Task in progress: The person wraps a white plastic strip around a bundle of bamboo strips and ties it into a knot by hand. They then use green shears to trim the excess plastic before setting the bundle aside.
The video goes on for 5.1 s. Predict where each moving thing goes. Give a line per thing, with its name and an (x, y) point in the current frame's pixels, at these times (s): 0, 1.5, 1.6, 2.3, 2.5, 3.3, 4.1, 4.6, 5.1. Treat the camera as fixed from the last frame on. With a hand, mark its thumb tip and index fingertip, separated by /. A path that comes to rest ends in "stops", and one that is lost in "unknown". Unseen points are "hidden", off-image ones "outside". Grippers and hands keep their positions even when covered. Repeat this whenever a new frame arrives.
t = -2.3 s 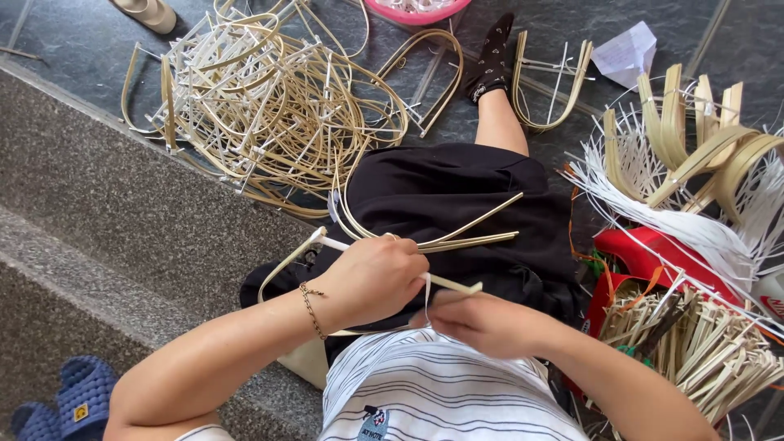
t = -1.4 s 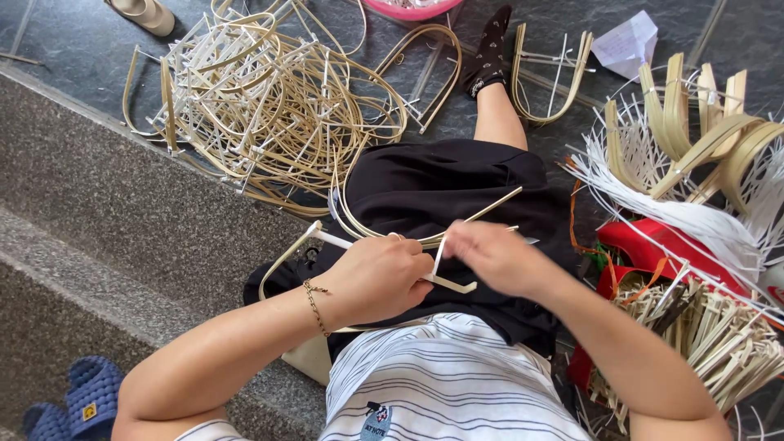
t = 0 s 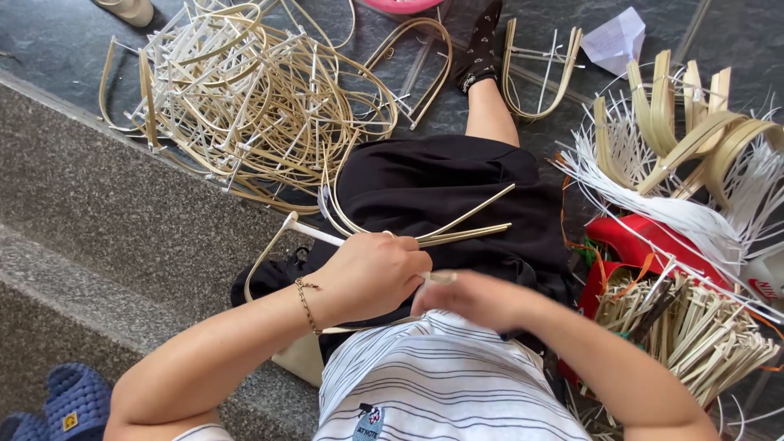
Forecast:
U-shaped bamboo frame with white crossbar: (300, 228) (288, 216) (282, 215) (371, 316) (382, 324) (375, 334) (371, 317) (386, 331) (306, 213)
long white plastic strip: hidden hidden hidden hidden hidden hidden hidden (783, 438) (561, 179)
left hand: (419, 278)/(410, 274) (403, 240)/(409, 230) (400, 239)/(407, 228) (415, 226)/(425, 217) (416, 222)/(424, 212) (408, 226)/(420, 213) (389, 212)/(398, 203) (435, 231)/(441, 219) (444, 255)/(451, 242)
right hand: (431, 298)/(426, 311) (613, 231)/(613, 235) (613, 235)/(610, 240) (621, 367)/(628, 350) (588, 411)/(590, 404) (567, 386)/(570, 387) (608, 420)/(614, 412) outside (495, 257)/(478, 241)

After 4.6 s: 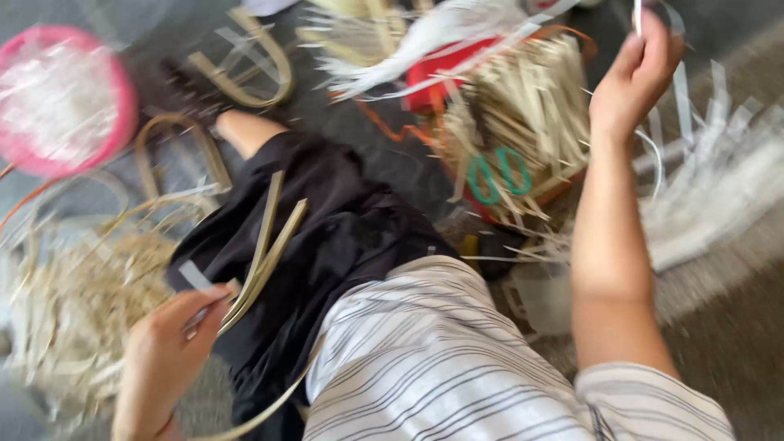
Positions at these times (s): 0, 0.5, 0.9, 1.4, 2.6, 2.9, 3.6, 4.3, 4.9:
U-shaped bamboo frame with white crossbar: (263, 414) (94, 421) (101, 418) (100, 426) (126, 406) (104, 427) (100, 421) (180, 418) (237, 388)
long white plastic strip: (642, 135) (207, 201) (196, 212) (186, 210) (231, 193) (197, 199) (198, 196) outside (152, 207)
left hand: (225, 305)/(225, 289) (230, 326)/(228, 309) (226, 329)/(227, 316) (227, 332)/(227, 316) (254, 333)/(241, 335) (243, 324)/(235, 327) (246, 328)/(232, 326) outside (180, 324)/(178, 311)
right hand: (623, 55)/(621, 36) (254, 292)/(219, 303) (265, 305)/(237, 316) (257, 283)/(228, 297) (264, 288)/(294, 288) (229, 330)/(229, 321) (225, 301)/(241, 293) (291, 271)/(266, 255) (254, 296)/(223, 279)

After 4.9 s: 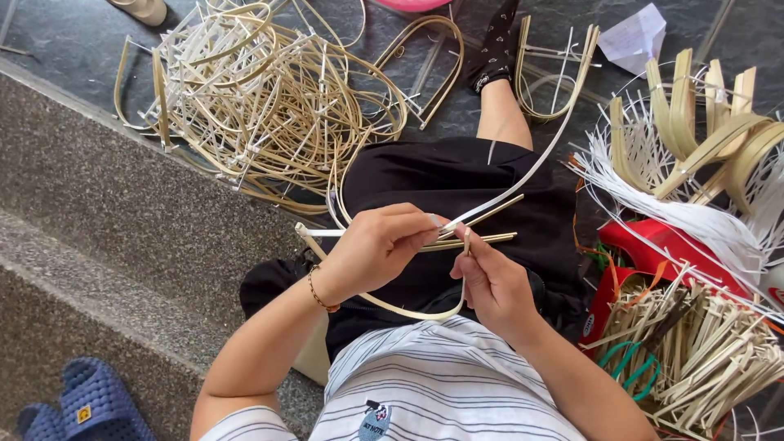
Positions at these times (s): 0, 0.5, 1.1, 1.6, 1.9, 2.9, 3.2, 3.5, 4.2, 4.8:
U-shaped bamboo frame with white crossbar: (398, 310) (403, 310) (413, 312) (414, 316) (416, 315) (335, 341) (301, 284) (306, 279) (308, 276) (312, 270)
long white plastic strip: (539, 162) (557, 200) (507, 163) (507, 170) (500, 164) (553, 289) (488, 293) (500, 292) (543, 288) (503, 302)
left hand: (435, 235)/(441, 226) (444, 241)/(455, 228) (449, 240)/(462, 227) (447, 244)/(464, 232) (451, 245)/(462, 234) (421, 256)/(423, 257) (455, 284)/(448, 280) (462, 284)/(453, 271) (447, 283)/(451, 276) (450, 288)/(456, 280)
right hand: (464, 263)/(457, 228) (462, 260)/(453, 230) (459, 260)/(457, 223) (463, 264)/(455, 231) (459, 261)/(456, 227) (426, 314)/(428, 297) (468, 252)/(465, 256) (460, 250)/(467, 261) (453, 294)/(452, 290) (483, 254)/(474, 251)

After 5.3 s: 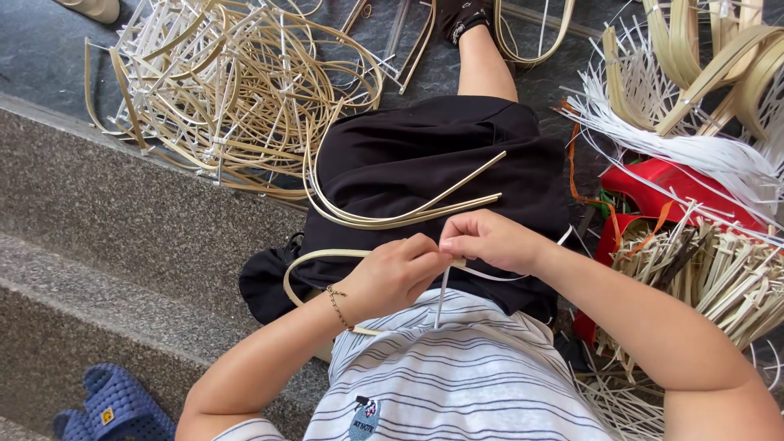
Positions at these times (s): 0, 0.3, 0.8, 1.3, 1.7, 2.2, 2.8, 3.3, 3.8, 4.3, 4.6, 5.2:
long white plastic strip: (502, 278) (504, 273) (494, 276) (554, 246) (563, 244) (514, 162) (462, 156) (491, 190) (495, 224) (442, 213) (468, 191) (561, 244)
left hand: (438, 274)/(449, 264) (443, 269)/(444, 264) (440, 271)/(437, 261) (439, 260)/(435, 253) (438, 268)/(438, 262) (435, 262)/(436, 256) (439, 266)/(437, 259) (430, 257)/(433, 250) (431, 266)/(436, 257) (433, 273)/(444, 259) (436, 269)/(440, 261) (430, 252)/(418, 246)
right hand: (446, 245)/(446, 255) (459, 216)/(460, 226) (439, 251)/(446, 258) (448, 256)/(459, 251) (452, 268)/(445, 284) (456, 259)/(441, 250) (435, 234)/(438, 228) (433, 290)/(430, 278) (448, 340)/(441, 308) (440, 232)/(436, 250) (460, 239)/(457, 243) (707, 239)/(662, 244)

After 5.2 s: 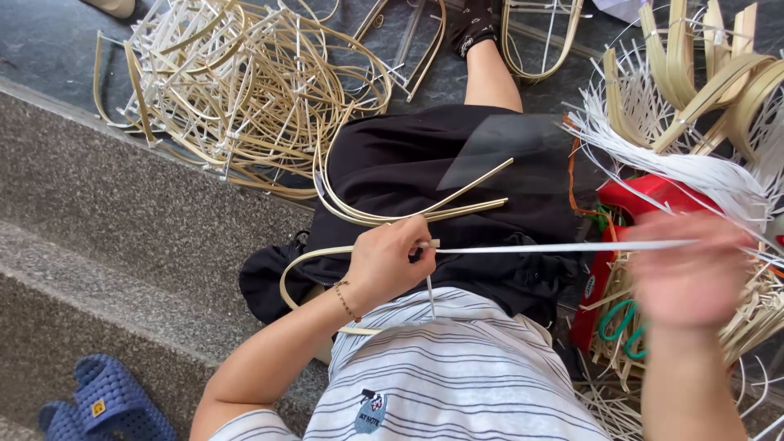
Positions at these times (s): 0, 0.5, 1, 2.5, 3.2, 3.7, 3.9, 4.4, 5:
U-shaped bamboo frame with white crossbar: (288, 269) (283, 278) (287, 272) (264, 281) (307, 271) (301, 274) (301, 273) (304, 274) (325, 324)
long white plastic strip: (564, 247) (517, 180) (486, 221) (501, 153) (456, 164) (472, 214) (446, 181) (446, 184) (424, 231)
left hand: (433, 251)/(422, 244) (450, 274)/(439, 272) (433, 256)/(434, 248) (411, 216)/(403, 213) (435, 224)/(424, 210) (422, 241)/(424, 232) (424, 238)/(425, 233) (434, 245)/(425, 236) (427, 247)/(434, 233)
right hand: (703, 248)/(660, 251) (443, 244)/(448, 271) (459, 304)/(451, 291) (557, 156)/(550, 151) (444, 190)/(445, 189) (439, 245)/(438, 233) (433, 248)/(428, 222) (454, 222)/(447, 236) (433, 233)/(422, 216)

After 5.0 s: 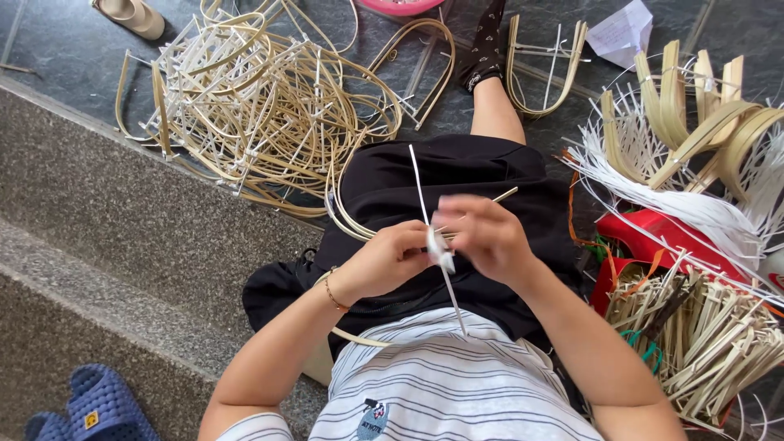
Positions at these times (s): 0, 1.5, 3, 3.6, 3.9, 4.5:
U-shaped bamboo frame with white crossbar: (337, 331) (703, 169) (578, 227) (552, 301) (517, 308) hidden
long white plastic strip: (437, 245) outside (669, 198) hidden hidden hidden
green-handled shears: (649, 331) (632, 324) (600, 320) (654, 351) stops
left hand: (439, 261)/(446, 248) (650, 64)/(652, 52) (546, 148)/(553, 143) (457, 120)/(477, 110) (426, 157)/(428, 129) (381, 246)/(377, 241)
right hand: (447, 247)/(437, 229) (601, 346)/(653, 331) (579, 303)/(598, 298) (648, 291)/(631, 269) (604, 254)/(565, 261) (545, 245)/(528, 238)

